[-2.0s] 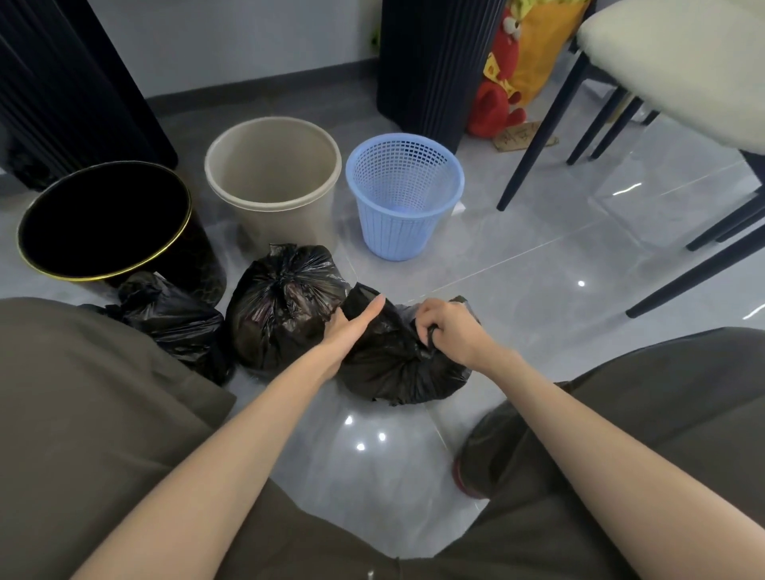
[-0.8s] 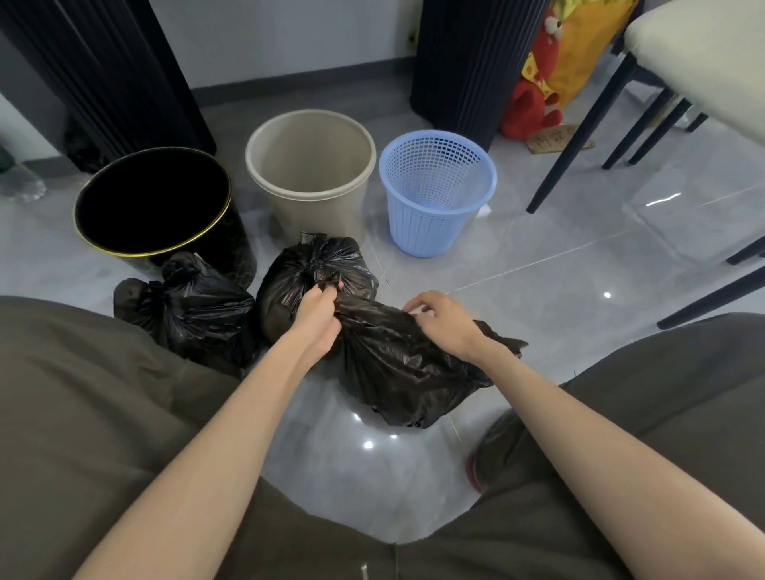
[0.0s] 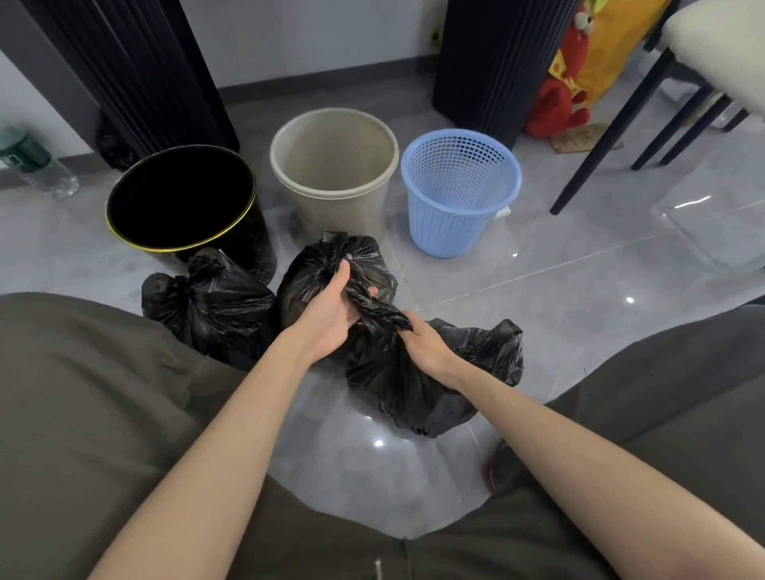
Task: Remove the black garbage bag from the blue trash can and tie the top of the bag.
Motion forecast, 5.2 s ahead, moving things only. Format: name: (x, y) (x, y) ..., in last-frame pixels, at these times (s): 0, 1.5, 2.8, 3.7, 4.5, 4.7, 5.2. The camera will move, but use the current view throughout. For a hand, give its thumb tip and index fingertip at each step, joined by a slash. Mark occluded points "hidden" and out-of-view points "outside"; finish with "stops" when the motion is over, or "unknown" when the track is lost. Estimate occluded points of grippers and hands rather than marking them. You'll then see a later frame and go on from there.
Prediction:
black garbage bag: (416, 380) (417, 381) (411, 382) (412, 386) (392, 379) (393, 376) (408, 369)
left hand: (351, 260)/(370, 259) (436, 369)/(420, 333) (418, 329)/(412, 326) (412, 300)/(414, 301) (369, 273)/(367, 278) (366, 272)/(364, 271) (365, 296)/(370, 293)
right hand: (400, 329)/(388, 317) (439, 296)/(431, 305) (431, 294)/(408, 298) (444, 313)/(430, 312) (414, 308)/(413, 322) (420, 290)/(424, 299) (456, 288)/(447, 298)

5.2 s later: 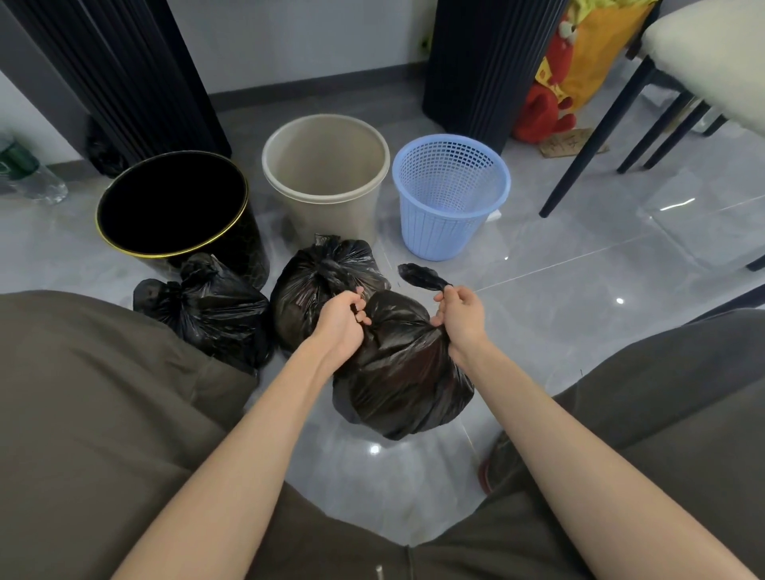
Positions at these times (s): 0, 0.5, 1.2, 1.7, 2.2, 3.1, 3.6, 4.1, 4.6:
black garbage bag: (402, 371) (403, 386) (401, 373) (406, 391) (399, 400) (390, 390) (401, 383) (392, 392) (394, 386)
left hand: (358, 299)/(363, 296) (369, 295)/(374, 308) (336, 299)/(358, 308) (358, 340)/(374, 340) (387, 325)/(394, 340) (371, 337)/(384, 338) (375, 323)/(393, 326) (374, 331)/(381, 333) (337, 334)/(342, 335)
right hand: (448, 290)/(439, 299) (415, 295)/(404, 312) (439, 302)/(427, 311) (445, 322)/(435, 325) (403, 336)/(392, 340) (409, 318)/(408, 336) (419, 319)/(422, 336) (408, 323)/(405, 340) (440, 332)/(422, 334)

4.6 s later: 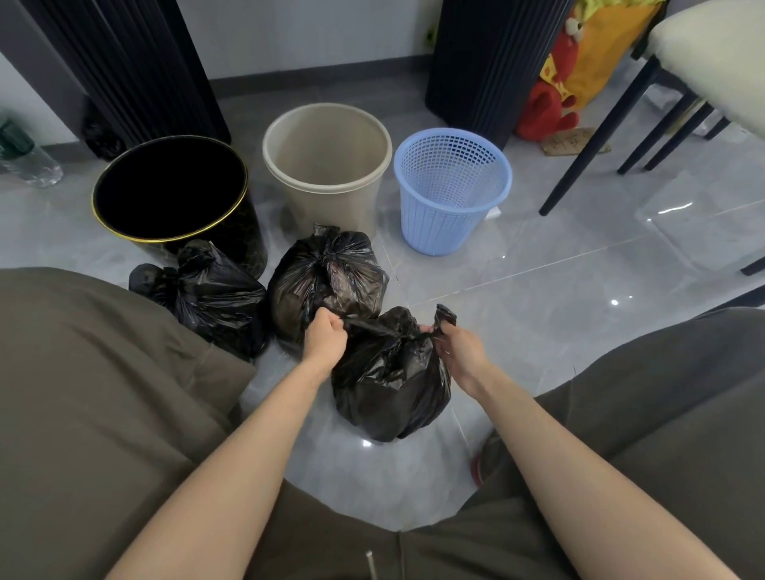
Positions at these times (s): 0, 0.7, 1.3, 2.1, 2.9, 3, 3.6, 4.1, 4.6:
black garbage bag: (391, 378) (388, 385) (391, 382) (396, 384) (408, 379) (402, 380) (396, 387) (391, 386) (404, 369)
left hand: (335, 325)/(340, 326) (341, 335)/(349, 328) (340, 324)/(347, 319) (368, 339)/(378, 337) (385, 329)/(398, 327) (377, 327)/(388, 320) (377, 324)/(387, 315) (374, 322)/(389, 318) (379, 320)/(397, 311)
right hand: (438, 325)/(420, 327) (444, 337)/(443, 340) (433, 317)/(421, 328) (416, 329)/(422, 327) (418, 316)/(433, 305) (412, 335)/(428, 327) (384, 343)/(385, 340) (397, 329)/(397, 345) (394, 333)/(386, 346)

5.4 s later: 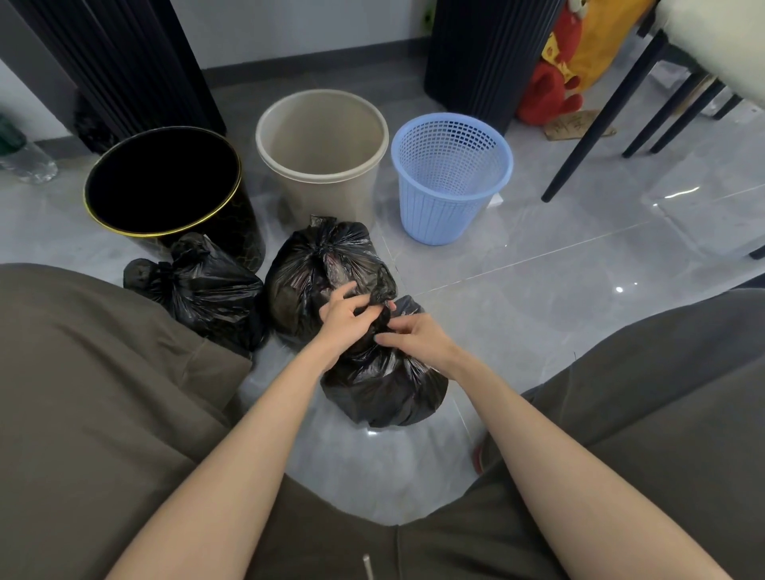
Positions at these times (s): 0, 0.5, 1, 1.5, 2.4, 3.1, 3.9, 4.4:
black garbage bag: (385, 374) (393, 370) (404, 368) (406, 367) (405, 360) (396, 372) (391, 358) (388, 360)
left hand: (379, 303)/(385, 299) (389, 324)/(381, 321) (388, 345)/(384, 339) (394, 353)/(383, 349) (345, 341)/(390, 298) (381, 338)/(378, 340) (402, 316)/(398, 335) (388, 309)/(390, 305)
right hand: (375, 337)/(388, 352) (402, 312)/(401, 324) (407, 318)/(410, 327) (400, 326)/(411, 321) (412, 345)/(405, 336) (442, 330)/(412, 330) (429, 325)/(407, 298) (400, 315)/(398, 303)

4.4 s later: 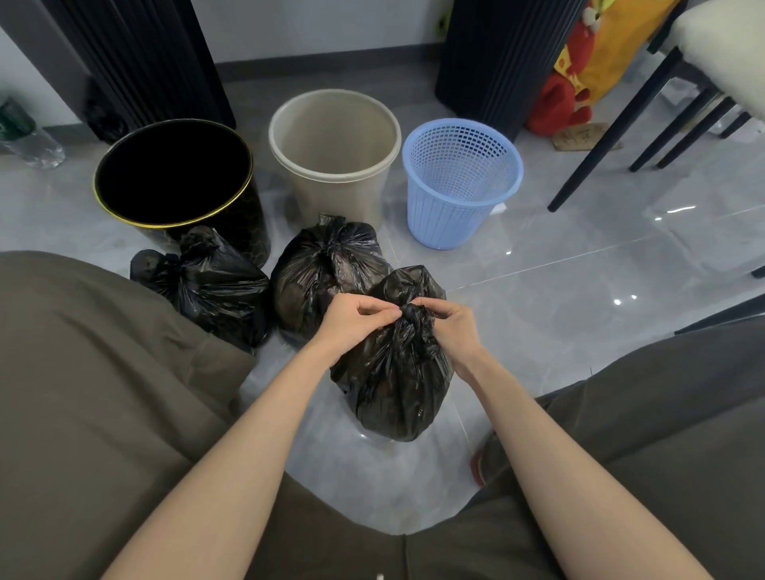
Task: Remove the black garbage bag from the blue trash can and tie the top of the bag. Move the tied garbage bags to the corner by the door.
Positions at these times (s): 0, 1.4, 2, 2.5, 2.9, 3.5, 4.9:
black garbage bag: (394, 362) (383, 386) (383, 385) (382, 387) (381, 386) (385, 383) (434, 295)
left hand: (397, 312)/(398, 307) (370, 344)/(371, 344) (360, 345)/(360, 346) (374, 344)/(371, 347) (362, 344)/(360, 349) (364, 376)/(348, 369) (390, 243)/(392, 231)
right hand: (408, 318)/(407, 306) (406, 367)/(394, 333) (431, 341)/(423, 349) (409, 341)/(407, 347) (416, 344)/(415, 349) (413, 350)/(424, 341) (445, 241)/(449, 226)

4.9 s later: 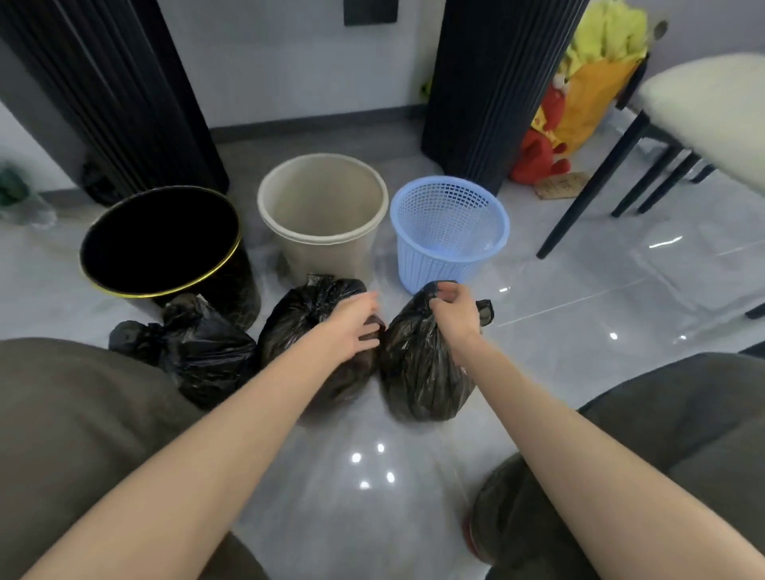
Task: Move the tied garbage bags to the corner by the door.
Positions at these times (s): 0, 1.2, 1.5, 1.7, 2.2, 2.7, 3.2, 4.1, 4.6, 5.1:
black garbage bag: (427, 356) (410, 319) stops
large round black garbage bag: (313, 335) (313, 335) (313, 335) (313, 335) (313, 335) (313, 335) (315, 341) (304, 354) (241, 317) outside
small black garbage bag: (194, 349) (194, 349) (194, 349) (194, 349) (194, 349) (194, 349) (190, 354) (170, 361) outside hidden
left hand: (378, 307)/(380, 293) (223, 177)/(232, 169) (162, 141)/(182, 141) (61, 90)/(95, 104) outside/(28, 213) (140, 315)/(153, 279) (154, 346)/(193, 295) (112, 372)/(179, 307) outside unknown
right hand: (434, 303)/(438, 286) (305, 191)/(300, 183) (286, 159)/(289, 163) (251, 88)/(253, 99) (184, 144)/(204, 153) (259, 285)/(282, 265) (301, 317)/(309, 300) (294, 340)/(301, 334) (182, 264)/(201, 262) unknown

